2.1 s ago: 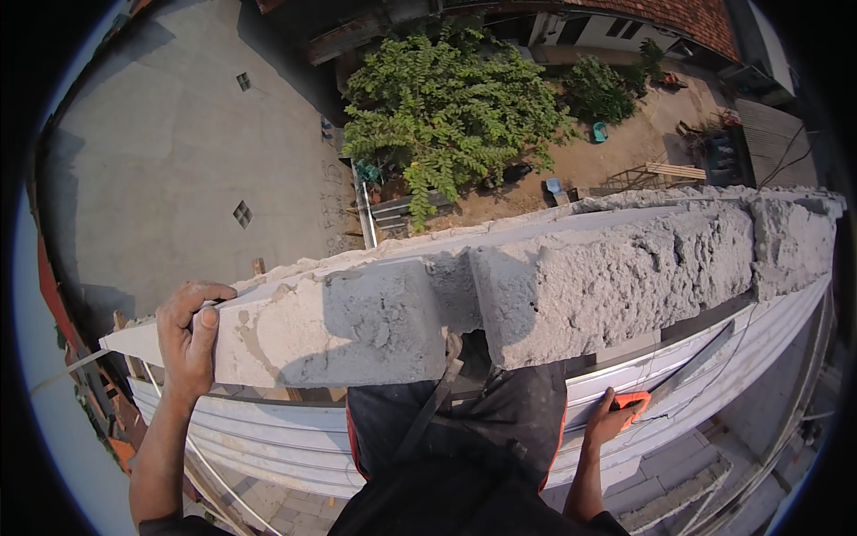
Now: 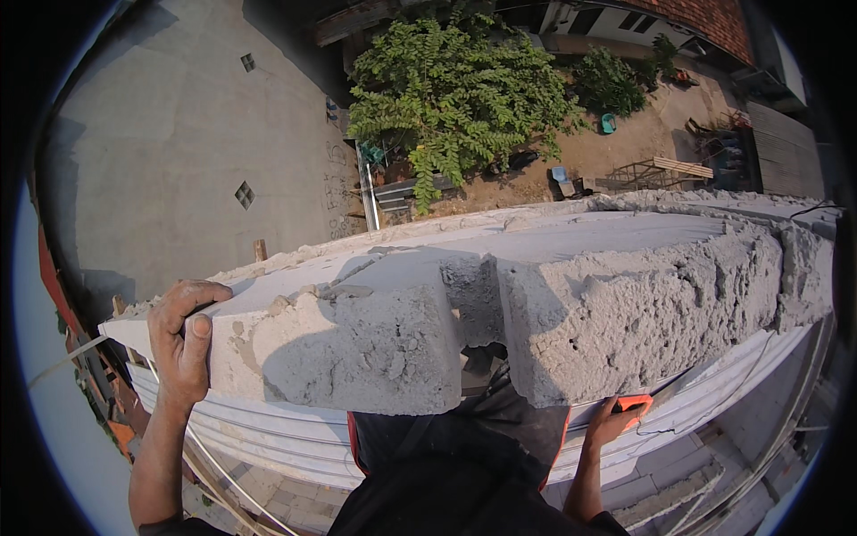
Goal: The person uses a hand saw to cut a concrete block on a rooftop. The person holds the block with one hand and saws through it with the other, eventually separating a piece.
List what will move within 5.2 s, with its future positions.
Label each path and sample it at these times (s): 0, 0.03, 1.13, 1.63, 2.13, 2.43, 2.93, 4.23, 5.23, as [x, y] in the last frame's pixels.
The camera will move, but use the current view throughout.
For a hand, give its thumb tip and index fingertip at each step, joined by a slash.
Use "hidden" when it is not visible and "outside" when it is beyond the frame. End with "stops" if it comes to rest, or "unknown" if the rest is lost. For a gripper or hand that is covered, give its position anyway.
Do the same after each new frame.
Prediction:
hand saw with orange handle: [644, 401] [644, 401] [645, 399] [640, 413] hidden hidden hidden hidden [671, 386]
left hand: [206, 320]/[221, 299] [206, 320]/[221, 299] [206, 322]/[220, 300] [199, 322]/[214, 304] [195, 320]/[208, 304] [196, 326]/[209, 306] [202, 329]/[215, 303] [190, 330]/[205, 305] [199, 260]/[213, 259]
right hand: [619, 395]/[650, 402] [618, 396]/[650, 402] [617, 400]/[650, 403] [614, 394]/[647, 403] [610, 406]/[648, 407] [610, 406]/[648, 406] [613, 402]/[650, 404] [613, 410]/[646, 419] [607, 388]/[643, 394]

